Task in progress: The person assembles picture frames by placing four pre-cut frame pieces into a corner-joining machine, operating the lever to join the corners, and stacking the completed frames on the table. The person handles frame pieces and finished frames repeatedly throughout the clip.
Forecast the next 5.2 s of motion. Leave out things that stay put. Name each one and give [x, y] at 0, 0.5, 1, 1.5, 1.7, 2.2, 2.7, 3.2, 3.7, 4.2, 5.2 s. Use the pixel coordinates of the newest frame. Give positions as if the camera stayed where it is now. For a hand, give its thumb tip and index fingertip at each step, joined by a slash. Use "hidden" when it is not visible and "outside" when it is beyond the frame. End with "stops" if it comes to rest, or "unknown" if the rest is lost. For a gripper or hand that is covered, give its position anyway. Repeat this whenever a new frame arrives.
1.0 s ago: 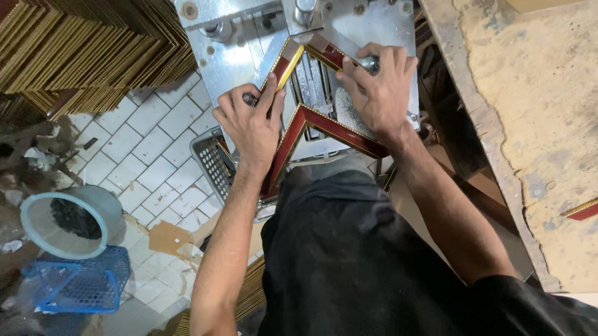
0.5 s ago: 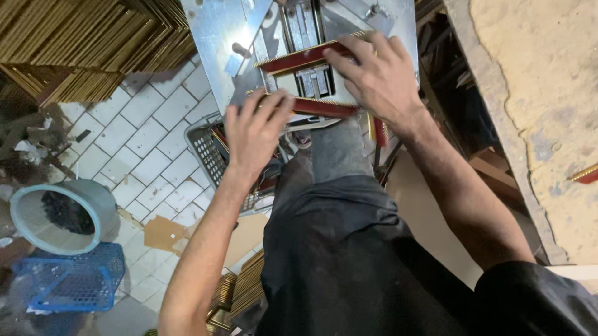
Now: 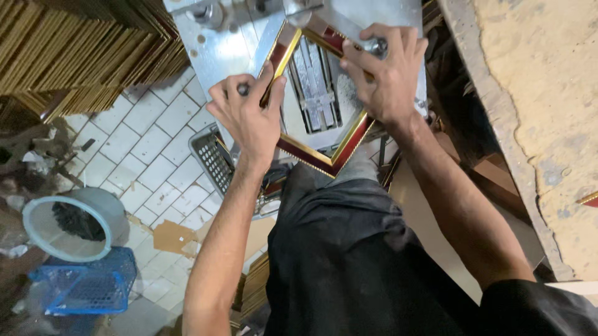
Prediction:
red and gold picture frame: [316, 98] [328, 140] [320, 96] [314, 88] [324, 110] outside stops
red and gold frame strip: hidden hidden hidden hidden hidden hidden outside [318, 94] [272, 54] [275, 54] [267, 78]
red and gold frame strip: hidden hidden hidden hidden hidden hidden outside [431, 125] [337, 36] [336, 39] [336, 54]
left hand: [286, 83]/[270, 66] [276, 82]/[251, 58] [275, 113]/[257, 100] [276, 73]/[265, 57] [293, 117]/[275, 102] [494, 147]/[525, 137] outside [296, 108]/[280, 76] [277, 80]/[262, 67] [279, 73]/[267, 55] [537, 133]/[545, 95]
right hand: [345, 63]/[346, 52] [297, 119]/[283, 101] [367, 84]/[387, 88] [347, 63]/[374, 65] [383, 126]/[424, 112] outside outside [436, 143]/[447, 129] [346, 65]/[351, 43] [334, 55]/[336, 32] outside

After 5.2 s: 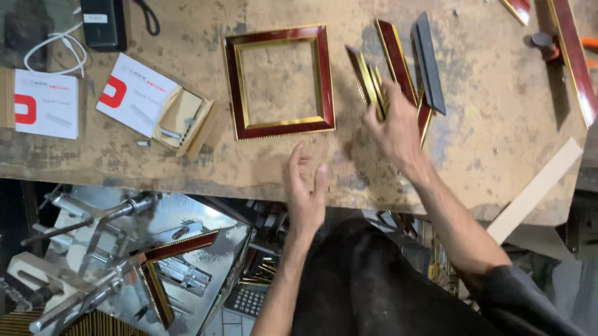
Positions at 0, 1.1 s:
red and gold frame strip: [363, 82] [163, 327]
red and gold frame strip: [377, 90] [156, 237]
left hand: [321, 167]/[301, 144] outside
right hand: [365, 109]/[374, 85] [178, 227]/[163, 226]

